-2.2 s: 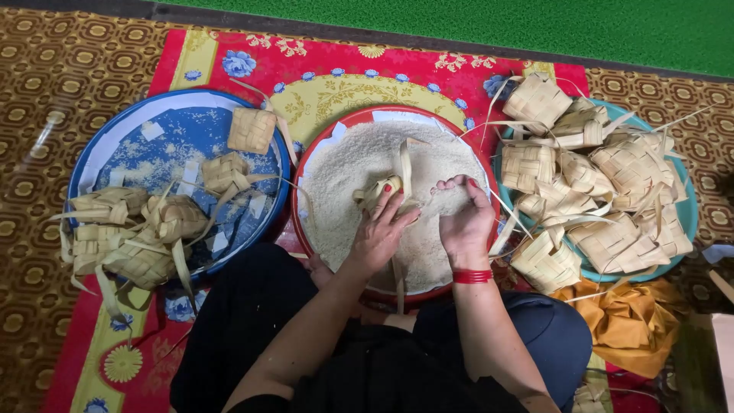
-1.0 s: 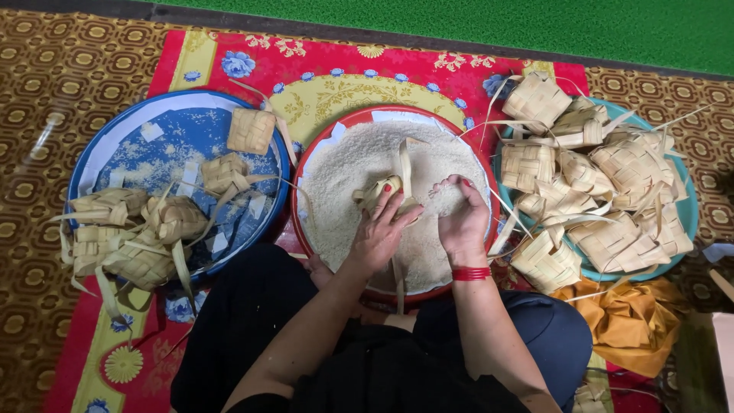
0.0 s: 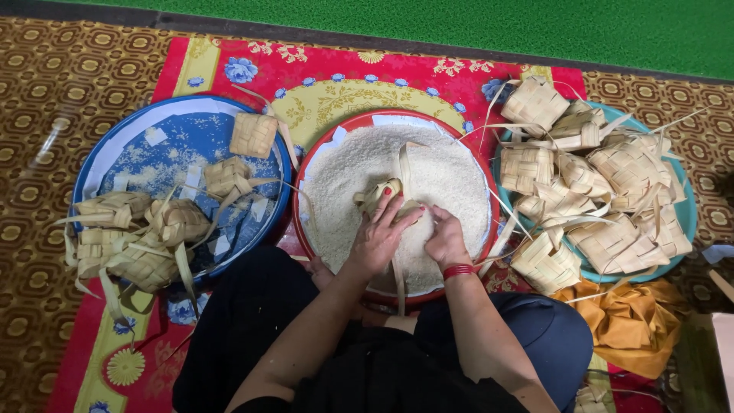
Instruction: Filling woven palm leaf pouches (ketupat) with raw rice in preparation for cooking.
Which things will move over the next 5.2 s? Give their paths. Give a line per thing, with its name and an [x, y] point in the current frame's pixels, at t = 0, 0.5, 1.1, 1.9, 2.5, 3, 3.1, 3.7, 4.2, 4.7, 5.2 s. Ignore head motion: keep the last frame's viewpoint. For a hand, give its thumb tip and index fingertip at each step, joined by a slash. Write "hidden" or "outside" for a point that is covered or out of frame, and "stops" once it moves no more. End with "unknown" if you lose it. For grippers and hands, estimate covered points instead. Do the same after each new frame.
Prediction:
right hand: [439, 207]/[429, 206] [448, 191]/[441, 188] [445, 196]/[436, 193] [425, 208]/[421, 202] [450, 192]/[440, 185] [422, 208]/[419, 200] [424, 207]/[418, 202] [436, 198]/[428, 193] [431, 199]/[422, 193] stops

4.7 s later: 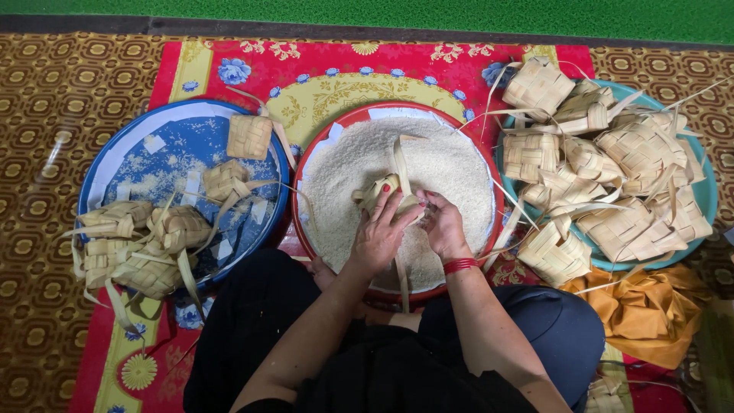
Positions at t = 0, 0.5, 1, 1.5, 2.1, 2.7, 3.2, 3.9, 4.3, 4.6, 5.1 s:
woven palm leaf pouch: [383, 197] [384, 197] [383, 196] [383, 195] [383, 196] [384, 195] [382, 196] [386, 198] [390, 200] [407, 203] [414, 204]
left hand: [399, 229]/[422, 207] [399, 230]/[421, 208] [397, 228]/[421, 205] [397, 230]/[422, 206] [398, 228]/[422, 205] [398, 229]/[422, 205] [399, 229]/[420, 207] [400, 232]/[422, 206] [405, 237]/[424, 209] [417, 237]/[438, 207] [421, 240]/[442, 210]
right hand: [432, 193]/[421, 189] [431, 193]/[420, 188] [437, 197]/[431, 195] [433, 194]/[425, 189] [450, 181]/[439, 173] [441, 198]/[431, 196] [459, 175]/[445, 168] [435, 200]/[430, 198] [469, 175]/[458, 175] [462, 199]/[458, 197] [468, 190]/[461, 183]

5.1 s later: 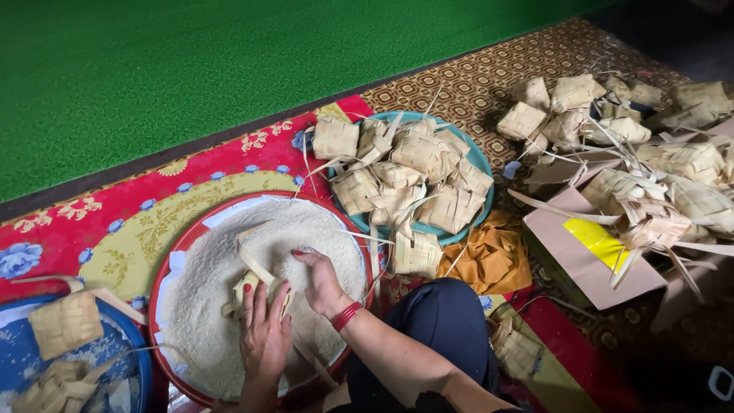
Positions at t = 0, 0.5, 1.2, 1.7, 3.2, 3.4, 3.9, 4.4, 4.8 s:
woven palm leaf pouch: [259, 294] [262, 294] [263, 293] [264, 293] [254, 294] [253, 297] [241, 306] [245, 308] [250, 305]
left hand: [285, 321]/[287, 284] [287, 321]/[288, 284] [287, 320]/[288, 285] [289, 319]/[291, 281] [285, 322]/[290, 284] [283, 323]/[287, 287] [273, 325]/[279, 298] [275, 334]/[279, 296] [281, 331]/[283, 299]
right hand: [299, 256]/[291, 252] [309, 255]/[300, 248] [302, 249]/[293, 248] [311, 268]/[316, 259] [307, 254]/[304, 253] [305, 243]/[300, 243] [290, 249]/[280, 252] [300, 268]/[295, 266] [295, 269]/[288, 256]

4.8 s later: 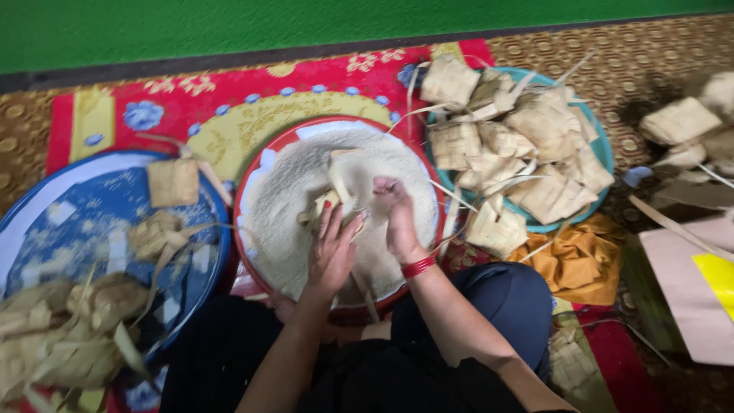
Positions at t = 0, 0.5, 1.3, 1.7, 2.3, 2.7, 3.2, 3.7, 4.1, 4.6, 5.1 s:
woven palm leaf pouch: [331, 213] [357, 206] [367, 185] [373, 191] [366, 206] [371, 186] [365, 204] [370, 198] [369, 204] [366, 189] [358, 202]
left hand: [351, 246]/[362, 218] [362, 232]/[376, 191] [377, 197]/[365, 163] [387, 185]/[380, 177] [380, 177]/[389, 179] [390, 225]/[354, 180] [383, 226]/[353, 184] [378, 221]/[351, 188] [376, 222]/[358, 197] [365, 214]/[349, 173] [375, 229]/[343, 178]
right hand: [380, 194]/[377, 179] [366, 226]/[370, 214] [376, 169]/[367, 162] [371, 172]/[363, 163] [370, 198]/[371, 182] [386, 152]/[378, 172] [350, 167]/[357, 194] [378, 215]/[385, 175] [383, 223]/[379, 191] [363, 213]/[376, 185] [363, 215]/[364, 178]

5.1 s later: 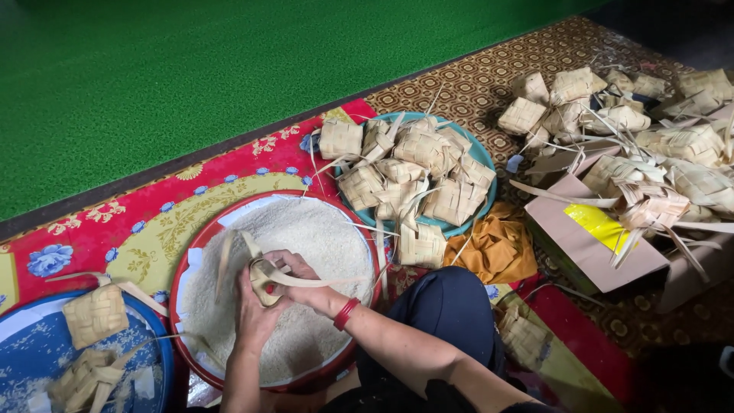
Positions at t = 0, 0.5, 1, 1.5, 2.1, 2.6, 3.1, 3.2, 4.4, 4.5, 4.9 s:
woven palm leaf pouch: [267, 281] [265, 286] [260, 291] [249, 300] [242, 306] stops
left hand: [295, 300]/[248, 263] [286, 301]/[254, 266] [284, 306]/[240, 274] [264, 318]/[239, 278] [264, 310]/[240, 286] [261, 315]/[239, 272] [260, 320]/[252, 279] [257, 320]/[253, 280] [264, 317]/[251, 277] [263, 317]/[251, 279] [264, 319]/[245, 279]
right hand: [274, 292]/[264, 257] [273, 294]/[259, 268] [269, 271]/[260, 274] [265, 309]/[251, 300] [259, 292]/[249, 270] [248, 283]/[251, 288] [298, 272]/[310, 250] [279, 291]/[290, 271] [280, 283]/[289, 279] [278, 298]/[292, 279] [282, 240]/[273, 243]

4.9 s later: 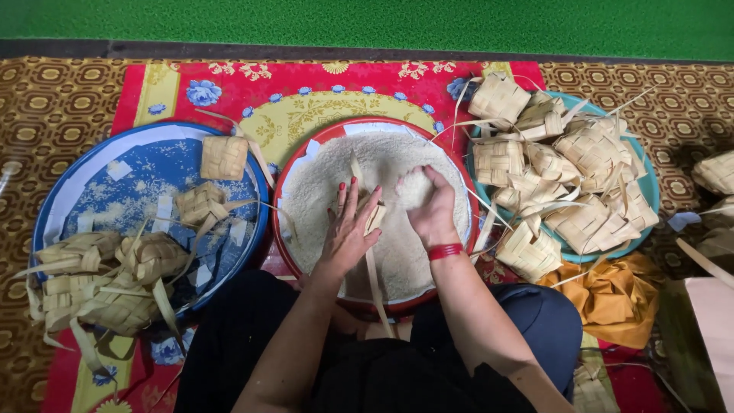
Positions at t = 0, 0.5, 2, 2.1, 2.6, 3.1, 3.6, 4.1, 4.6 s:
woven palm leaf pouch: [367, 215] [369, 216] [389, 222] [389, 221] [377, 221] [372, 221] stops
left hand: [378, 232]/[380, 189] [379, 232]/[382, 189] [399, 238]/[399, 193] [399, 238]/[398, 193] [388, 235]/[388, 195] [382, 234]/[385, 192] stops
right hand: [429, 169]/[419, 168] [430, 147]/[421, 151] [436, 213]/[431, 210] [447, 211]/[435, 220] [446, 133]/[426, 135] [439, 137]/[416, 142] [431, 196]/[413, 192] [445, 125]/[426, 134] [436, 205]/[432, 196]

